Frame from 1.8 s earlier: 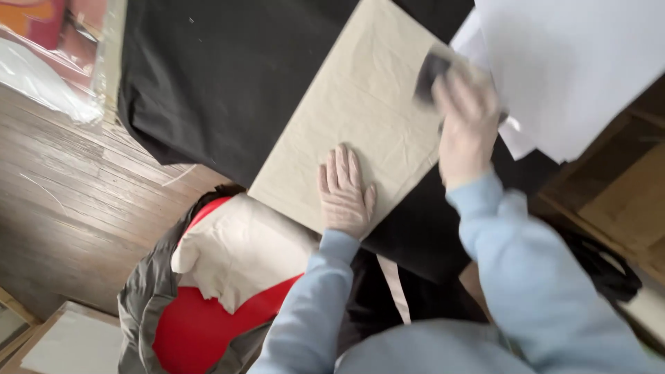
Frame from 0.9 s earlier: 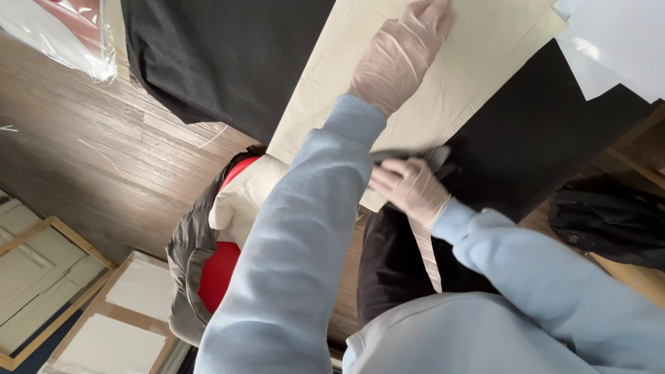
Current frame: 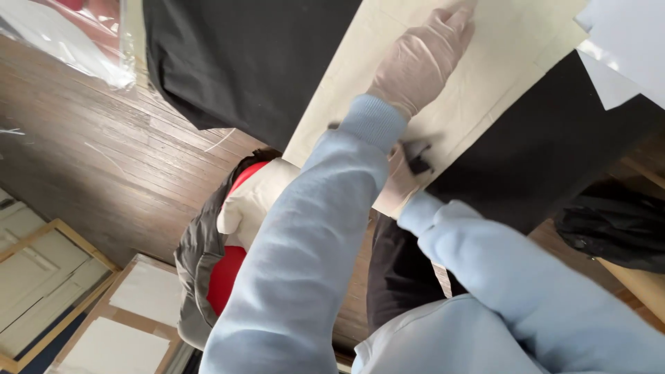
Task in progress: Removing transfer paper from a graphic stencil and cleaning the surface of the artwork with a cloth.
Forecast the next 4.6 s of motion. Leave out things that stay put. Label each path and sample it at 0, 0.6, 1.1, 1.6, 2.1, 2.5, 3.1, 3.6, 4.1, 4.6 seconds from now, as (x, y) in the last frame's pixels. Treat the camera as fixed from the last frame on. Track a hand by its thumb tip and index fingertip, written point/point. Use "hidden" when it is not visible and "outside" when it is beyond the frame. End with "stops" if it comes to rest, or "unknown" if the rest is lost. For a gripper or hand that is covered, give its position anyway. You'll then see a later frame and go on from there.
dark grey cloth: (414, 154) (500, 195) (385, 101) (294, 129) (354, 137) (320, 130) (374, 70) outside outside (404, 106)
left hand: (415, 32)/(455, 4) (437, 137)/(437, 95) (457, 165)/(422, 122) (468, 160)/(453, 127) (459, 163)/(433, 123) (452, 151)/(447, 132) (464, 162)/(435, 118) (465, 160)/(427, 115) (464, 154)/(424, 109) (398, 150)/(360, 115)
right hand: (355, 175)/(356, 155) (501, 208)/(483, 194) (378, 136)/(356, 142) (289, 166)/(278, 175) (344, 176)/(330, 181) (308, 157)/(285, 160) (349, 85)/(344, 75) outside outside (384, 119)/(366, 101)

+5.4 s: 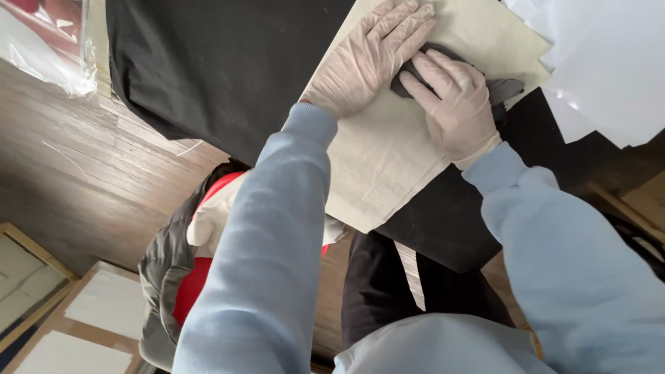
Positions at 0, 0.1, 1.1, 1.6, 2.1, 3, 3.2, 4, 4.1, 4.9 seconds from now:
dark grey cloth: (449, 78) (453, 76) (422, 241) (463, 212) (518, 161) (509, 161) (509, 161) (509, 161) (509, 161) (520, 152)
folded beige paper sheet: (405, 104) (405, 104) (398, 102) (301, 82) (263, 71) (176, 46) (176, 46) (176, 46) (176, 46) (167, 42)
glossy red print with pink figures: hidden hidden hidden (393, 143) (393, 143) (380, 110) (384, 123) (374, 145) (374, 146) (355, 122)
left hand: (397, 48)/(428, 9) (404, 51)/(428, 5) (343, 116)/(301, 76) (198, 86)/(189, 64) unknown
right hand: (430, 98)/(405, 77) (431, 95)/(407, 76) (429, 261)/(405, 249) (483, 222)/(464, 206) (498, 174)/(509, 146) (419, 180)/(425, 151) (426, 184)/(430, 160) (418, 205)/(420, 196) (417, 205)/(420, 195) (475, 173)/(502, 142)

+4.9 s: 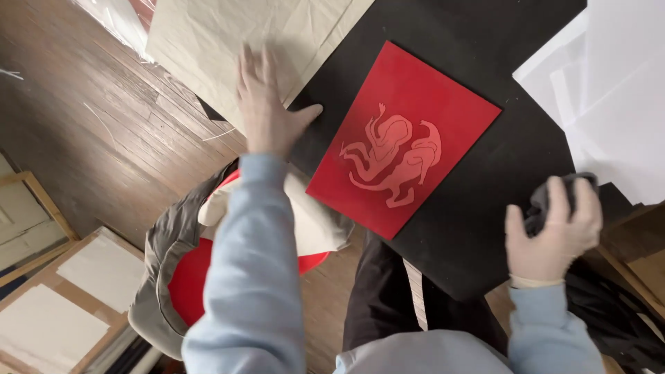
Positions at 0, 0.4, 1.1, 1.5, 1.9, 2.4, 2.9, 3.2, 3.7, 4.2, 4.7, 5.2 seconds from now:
dark grey cloth: (556, 203) (569, 218) (612, 251) (632, 237) (450, 150) (456, 117) (404, 40) (446, 159) (423, 84) (437, 119) (461, 125) (451, 165)
folded beige paper sheet: (249, 42) (270, 41) (387, 136) (433, 147) (397, 137) stops
left hand: (317, 110)/(269, 49) (242, 16)/outside (284, 202)/(279, 123) (363, 160)/(338, 118) (418, 178)/(392, 135) (423, 181)/(396, 137) (422, 181)/(402, 138) (414, 177)/(386, 132) (420, 180)/(392, 136) stops
right hand: (510, 214)/(543, 190) (542, 222)/(570, 201) (608, 245)/(628, 232) (606, 230)/(628, 209) (443, 157)/(417, 138) (423, 132)/(409, 121) (383, 60)/(369, 50) (423, 163)/(405, 151) (395, 93)/(378, 82) (410, 134)/(395, 120) (437, 138)/(419, 130) (429, 171)/(413, 158)

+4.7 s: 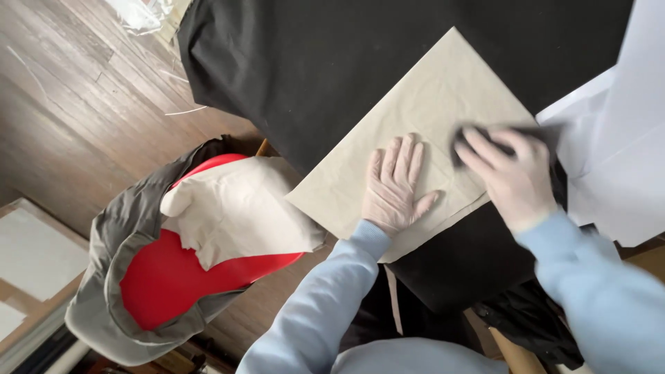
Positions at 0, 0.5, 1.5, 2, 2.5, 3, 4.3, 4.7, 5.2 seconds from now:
dark grey cloth: (499, 145) (478, 183) (446, 119) (473, 151) (507, 132) (531, 228) (547, 239) stops
folded beige paper sheet: (426, 145) (426, 145) (426, 145) (426, 145) (426, 145) (429, 150) (290, 47) stops
glossy red print with pink figures: (528, 236) (528, 236) (528, 236) (528, 236) (528, 236) (528, 236) (464, 170) (458, 206) (440, 222)
left hand: (438, 193)/(415, 141) (436, 194)/(415, 141) (439, 195)/(413, 144) (438, 195)/(415, 145) (435, 198)/(411, 146) (369, 143)/(351, 105) (366, 160)/(356, 131) (351, 186)/(345, 162) (351, 202)/(345, 176)
right hand: (475, 156)/(457, 145) (455, 187)/(442, 172) (415, 118)/(412, 105) (450, 137)/(442, 123) (480, 152)/(482, 136) (516, 229)/(518, 219) (449, 221)/(461, 196) (460, 248)/(474, 224) (465, 257)/(475, 241)

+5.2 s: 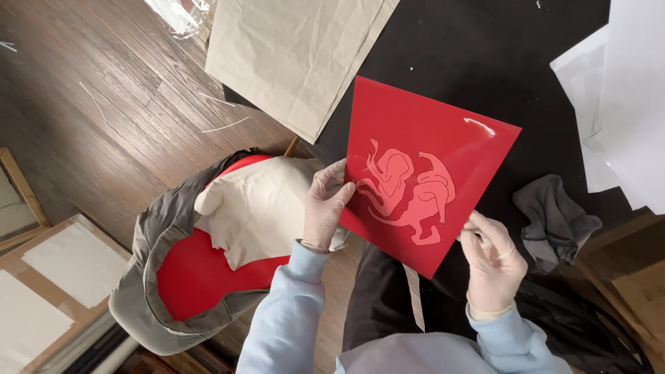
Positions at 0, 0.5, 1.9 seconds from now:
glossy red print with pink figures: (421, 175) (425, 176) (446, 146)
right hand: (464, 233)/(472, 215) (471, 232)/(477, 216) (530, 182)/(530, 159)

